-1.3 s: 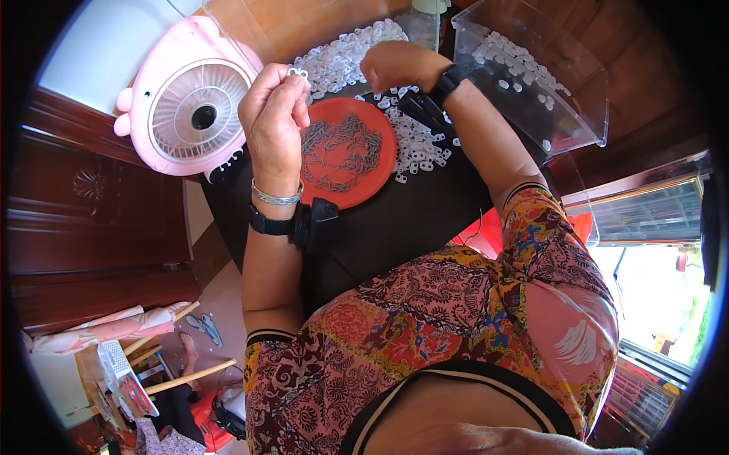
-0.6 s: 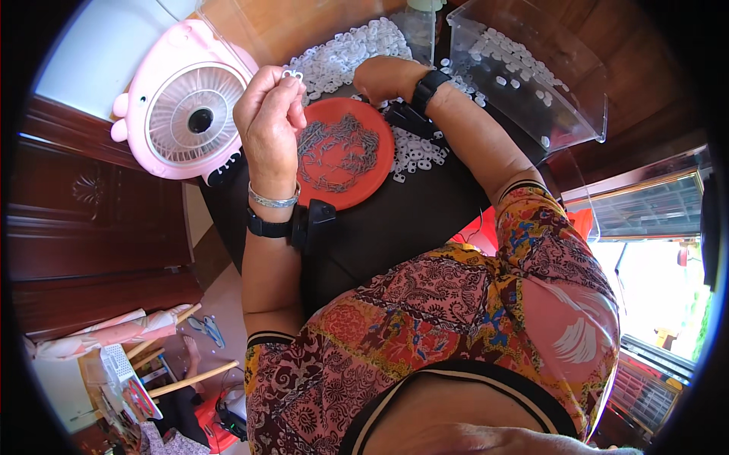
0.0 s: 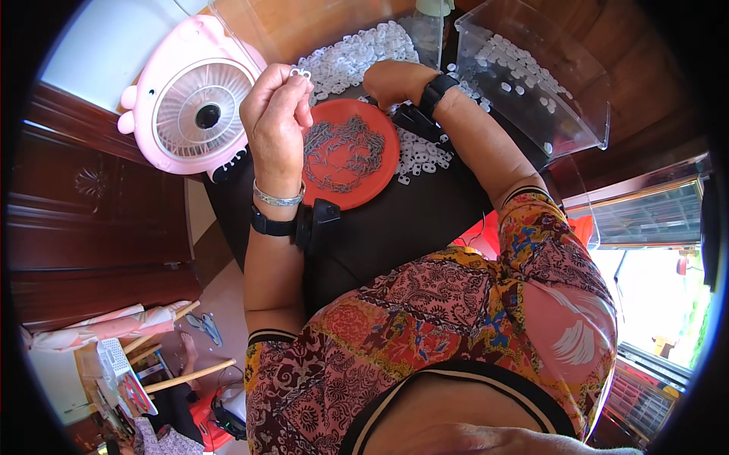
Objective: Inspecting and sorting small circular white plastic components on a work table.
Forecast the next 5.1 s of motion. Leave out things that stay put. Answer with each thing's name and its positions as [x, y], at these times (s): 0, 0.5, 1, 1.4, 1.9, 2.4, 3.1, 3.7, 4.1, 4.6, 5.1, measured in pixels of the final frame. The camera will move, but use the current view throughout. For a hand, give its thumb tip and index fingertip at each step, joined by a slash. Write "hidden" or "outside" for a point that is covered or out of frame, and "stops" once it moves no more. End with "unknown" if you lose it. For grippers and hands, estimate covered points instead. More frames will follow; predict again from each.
white oval plastic cap: hidden hidden [325, 78] [313, 81] [315, 54] [308, 57] [305, 66] [305, 70] [307, 73] [312, 79] [307, 80]
right hand: [389, 103]/[381, 96] [388, 79]/[384, 76] [323, 68]/[311, 67] [324, 80]/[307, 73] [324, 49]/[317, 48] [319, 55]/[313, 55] [318, 63]/[313, 62] [318, 73]/[311, 65] [319, 89]/[311, 68] [318, 95]/[307, 72] [313, 100]/[303, 81]

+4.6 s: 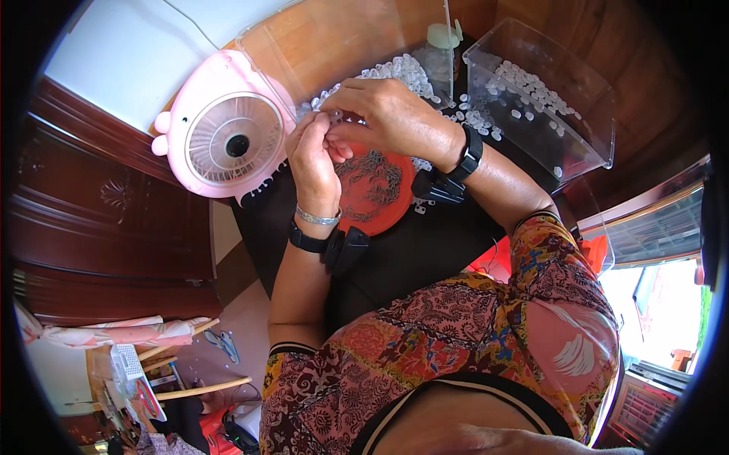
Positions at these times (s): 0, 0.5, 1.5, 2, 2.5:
left hand: [318, 114]/[338, 113] [312, 121]/[337, 119] [304, 118]/[320, 131] [305, 116]/[321, 133] [294, 122]/[312, 137]
right hand: [342, 130]/[332, 109] [337, 136]/[328, 118] [330, 141]/[323, 120] [334, 145]/[321, 120] [341, 131]/[337, 105]

